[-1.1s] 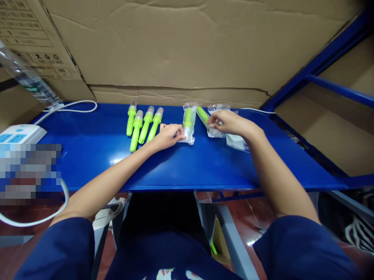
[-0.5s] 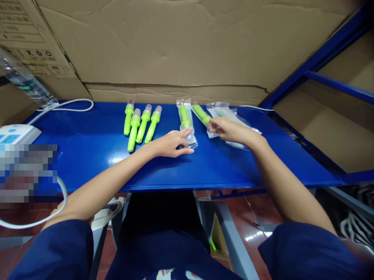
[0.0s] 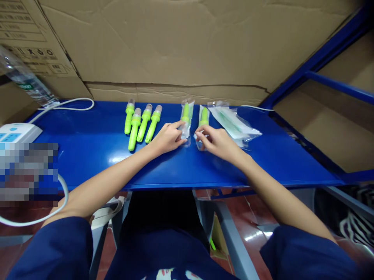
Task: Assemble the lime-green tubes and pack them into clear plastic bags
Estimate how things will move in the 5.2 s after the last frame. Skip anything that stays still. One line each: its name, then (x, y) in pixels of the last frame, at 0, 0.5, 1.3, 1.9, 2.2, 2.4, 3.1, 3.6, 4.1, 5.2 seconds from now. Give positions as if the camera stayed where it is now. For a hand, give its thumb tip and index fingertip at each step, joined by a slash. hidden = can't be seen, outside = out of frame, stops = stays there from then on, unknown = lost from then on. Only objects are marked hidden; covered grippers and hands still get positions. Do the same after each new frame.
lime-green tube with clear cap: (186, 120) (184, 118) (188, 107) (179, 93) (167, 112) (159, 129) (171, 135) (165, 128) (169, 123) (169, 123)
clear plastic bag with white and green backing: (186, 123) (184, 120) (192, 105) (228, 79) (281, 51) (271, 81) (254, 97) (236, 119) (251, 119) (251, 119)
lime-green tube in clear bag: (203, 124) (204, 129) (204, 129) (204, 129) (204, 129) (204, 129) (204, 129) (204, 129) (206, 126) (201, 132)
left hand: (184, 141)/(178, 143) (176, 129)/(175, 130) (179, 117)/(178, 114) (156, 87)/(152, 79) (144, 89)/(147, 89) (150, 96)/(155, 94) (174, 112)/(176, 106) (172, 117)/(173, 112) (199, 125)/(195, 132) unknown
right hand: (197, 134)/(196, 137) (176, 116)/(183, 122) (183, 99)/(193, 99) (216, 81)/(224, 79) (251, 82)/(254, 68) (260, 73)/(253, 74) (250, 99)/(251, 102) (222, 107)/(225, 106) (205, 144)/(209, 149) (204, 158)/(204, 159)

